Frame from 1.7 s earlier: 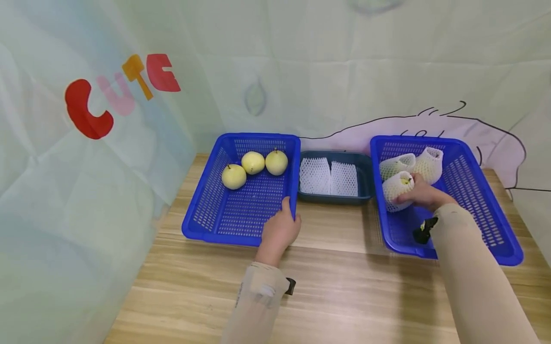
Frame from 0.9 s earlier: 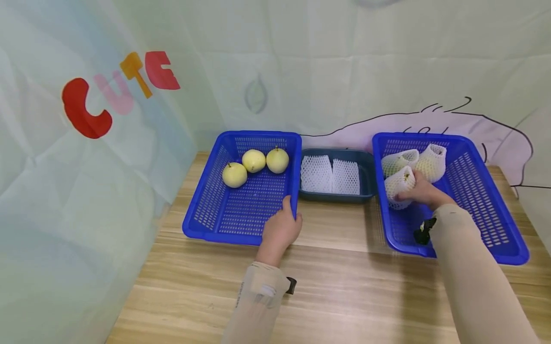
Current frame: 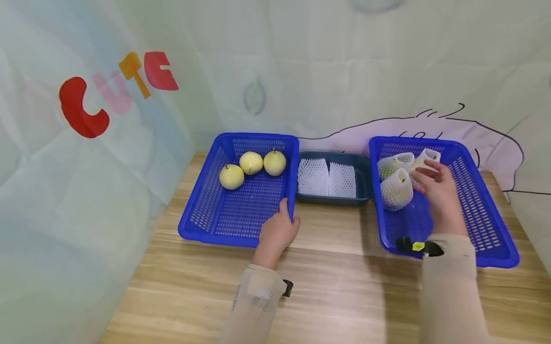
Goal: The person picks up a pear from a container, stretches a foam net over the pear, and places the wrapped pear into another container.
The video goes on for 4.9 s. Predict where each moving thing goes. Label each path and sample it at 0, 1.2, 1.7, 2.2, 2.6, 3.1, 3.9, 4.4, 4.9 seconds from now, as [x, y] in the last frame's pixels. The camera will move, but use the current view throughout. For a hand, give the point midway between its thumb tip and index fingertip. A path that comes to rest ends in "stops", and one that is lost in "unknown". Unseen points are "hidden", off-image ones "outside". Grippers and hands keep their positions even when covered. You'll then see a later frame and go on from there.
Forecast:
yellow pear: [232, 177] [232, 177] [237, 180] [238, 171] [248, 166] [262, 166] [308, 186] [326, 206] [333, 218]
left hand: [281, 205] [214, 156] [226, 175] [231, 168] [240, 162] [253, 161] [297, 181] [315, 201] [321, 214]
right hand: [404, 168] [363, 197] stops

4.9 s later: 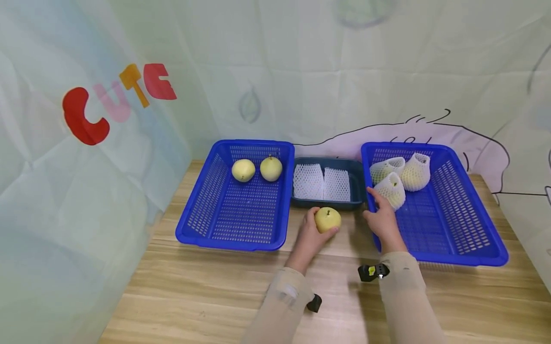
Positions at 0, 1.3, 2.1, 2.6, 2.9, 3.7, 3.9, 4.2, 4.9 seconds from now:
white foam net: [337, 185] [337, 185] [337, 185] [337, 185] [334, 186] [317, 196] [313, 200] [315, 202] [318, 204]
left hand: [316, 217] [278, 205] [276, 208] [277, 208] [276, 209] [281, 190] [293, 191] [302, 194] [281, 191]
right hand: [356, 199] [357, 198] [326, 156] [327, 176] [327, 178] [317, 180] [311, 185] [309, 193] [336, 196]

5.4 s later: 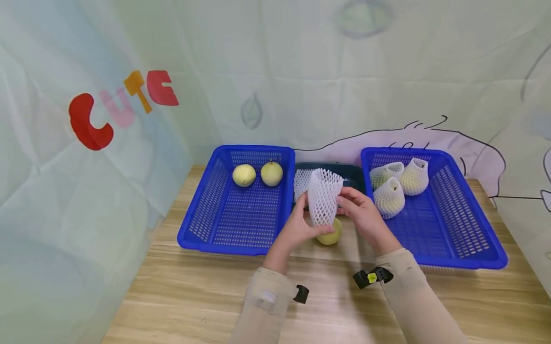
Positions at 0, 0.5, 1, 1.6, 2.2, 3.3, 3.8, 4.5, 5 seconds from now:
yellow pear: [329, 232] [329, 232] [328, 228] [350, 166] [340, 181] [338, 195] [335, 207] [330, 204] [327, 203]
white foam net: [324, 197] [303, 194] [291, 191] [309, 199] [311, 201] [326, 217] [315, 208] [311, 210] [311, 213]
left hand: [308, 205] [292, 200] [285, 199] [297, 205] [298, 204] [307, 201] [299, 198] [313, 208] [315, 205]
right hand: [325, 194] [322, 214] [318, 228] [337, 167] [330, 178] [328, 195] [322, 206] [320, 198] [317, 189]

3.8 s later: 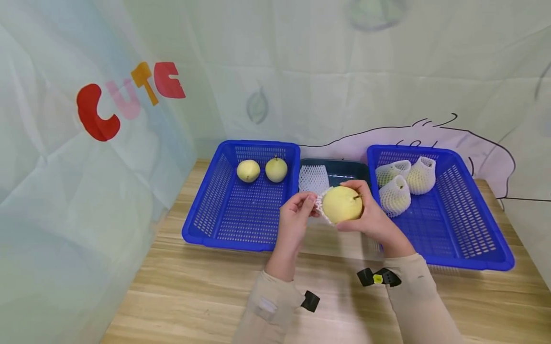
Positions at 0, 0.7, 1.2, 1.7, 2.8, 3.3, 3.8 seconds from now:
yellow pear: [342, 205] [337, 202] [334, 202] [337, 214] [328, 205] stops
white foam net: [321, 206] [317, 208] [318, 212] [327, 223] [326, 205] [330, 205] [331, 200]
left hand: [305, 196] [319, 206] [322, 203] [323, 207] [311, 207] stops
right hand: [328, 204] [326, 196] [323, 187] [331, 186] [337, 189] [334, 191] [347, 178]

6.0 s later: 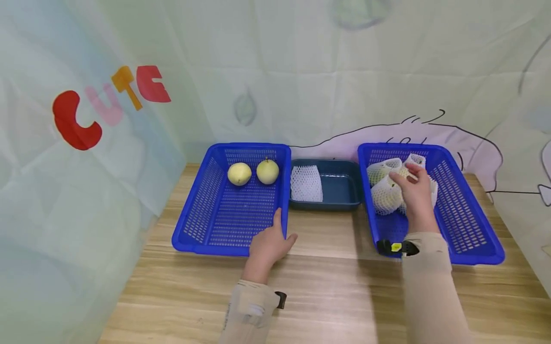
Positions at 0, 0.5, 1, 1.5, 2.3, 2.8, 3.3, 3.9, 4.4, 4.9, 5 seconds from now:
yellow pear: [239, 174] [239, 174] [239, 174] [241, 175] [244, 186] [249, 168] [283, 189] [329, 216] [329, 226] stops
left hand: [276, 220] [279, 218] [219, 147] [231, 177] [241, 180] [244, 163] [277, 183] [322, 210] [323, 223] stops
right hand: [385, 168] [354, 193] stops

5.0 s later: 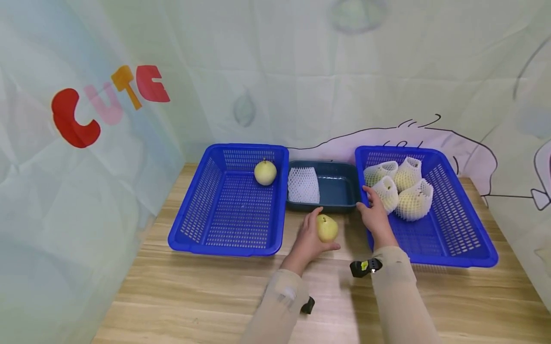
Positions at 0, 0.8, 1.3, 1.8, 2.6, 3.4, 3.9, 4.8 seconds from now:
white foam net: [303, 185] [303, 185] [303, 185] [302, 186] [321, 181] [306, 210] [308, 211] [288, 192]
left hand: [319, 224] [270, 218] [270, 220] [271, 220] [277, 217] [288, 208] [275, 204] [281, 200]
right hand: [350, 193] [336, 158] [306, 174] [301, 181] [322, 177] [298, 206] [318, 202] [313, 214]

